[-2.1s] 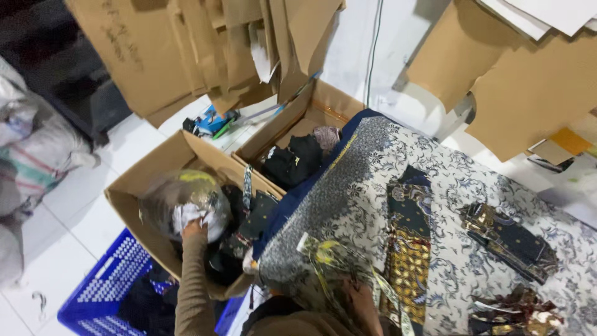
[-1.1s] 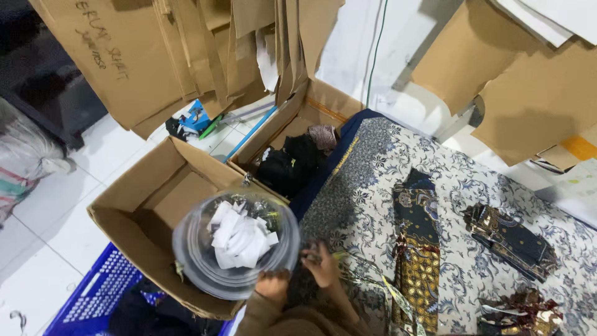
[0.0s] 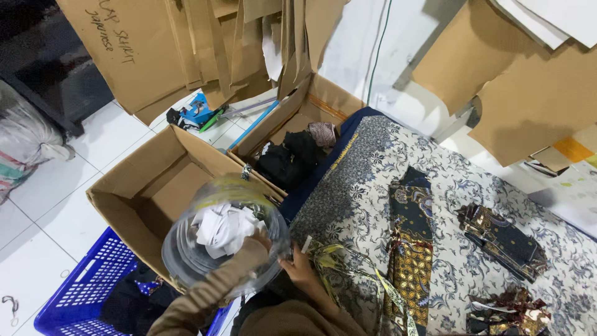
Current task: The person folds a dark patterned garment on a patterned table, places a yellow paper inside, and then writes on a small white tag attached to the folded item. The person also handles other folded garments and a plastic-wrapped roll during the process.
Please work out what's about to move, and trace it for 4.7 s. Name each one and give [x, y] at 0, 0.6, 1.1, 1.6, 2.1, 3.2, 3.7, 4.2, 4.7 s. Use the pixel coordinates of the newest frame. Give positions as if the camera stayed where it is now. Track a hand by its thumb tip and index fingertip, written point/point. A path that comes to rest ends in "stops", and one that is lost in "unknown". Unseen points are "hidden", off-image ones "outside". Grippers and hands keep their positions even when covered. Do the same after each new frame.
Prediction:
clear plastic tub of white tags: [227, 237] [218, 235] [223, 235] [227, 229] [188, 193] [302, 240] stops
left hand: [262, 252]/[265, 240] [251, 232]/[247, 219] [254, 220]/[238, 222] [257, 283]/[263, 258] [208, 223]/[202, 212] outside outside outside outside
right hand: [279, 260]/[284, 244] [271, 265]/[286, 244] [274, 261]/[282, 243] [279, 258]/[283, 241] [316, 279]/[315, 265] outside outside outside outside

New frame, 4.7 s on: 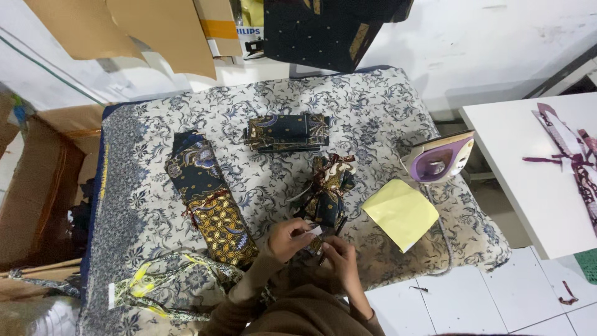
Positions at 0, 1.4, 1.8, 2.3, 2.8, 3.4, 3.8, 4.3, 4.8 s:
small white tag: [312, 232] [307, 233] [306, 239] [308, 230] [315, 230] [305, 214] [310, 238] [343, 245] [348, 233]
black pen: [334, 237] [334, 236] [335, 235] [334, 234] [333, 235] [334, 238] [329, 246] [396, 264] [396, 247]
left hand: [312, 235]/[309, 233] [311, 233]/[308, 231] [309, 240]/[303, 236] [311, 232]/[308, 229] [316, 230]/[315, 233] [306, 219]/[310, 217] [312, 227]/[320, 223] [336, 238]/[331, 230] [346, 267]/[347, 241]
right hand: [325, 244]/[322, 246] [323, 243]/[324, 255] [321, 247]/[325, 259] [324, 244]/[324, 253] [327, 241]/[322, 246] [350, 233]/[344, 233] [345, 236]/[342, 227] [384, 237]/[384, 232] [364, 237]/[364, 234]

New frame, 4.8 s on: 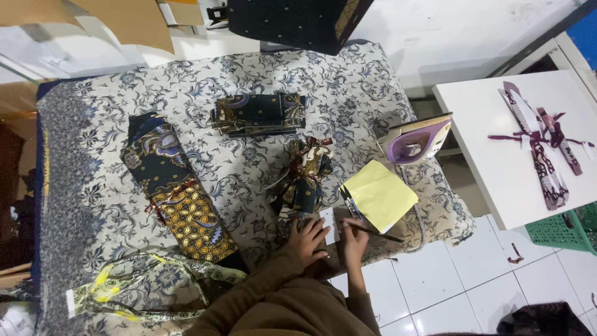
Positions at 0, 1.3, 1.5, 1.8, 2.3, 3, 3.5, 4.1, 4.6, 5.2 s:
black pen: [375, 232] [350, 219] [352, 218] [351, 218] [356, 221] [355, 219] [356, 221] [356, 219] [357, 219] [361, 221]
right hand: [344, 224]/[344, 221] [330, 217]/[334, 220] [330, 218]/[334, 219] [330, 218]/[333, 219] [334, 218]/[336, 220] stops

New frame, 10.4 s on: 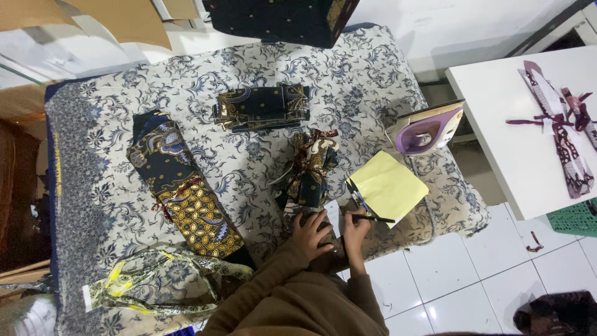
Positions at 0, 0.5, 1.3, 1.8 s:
right hand: [348, 212]/[350, 216] [341, 219]/[341, 220] stops

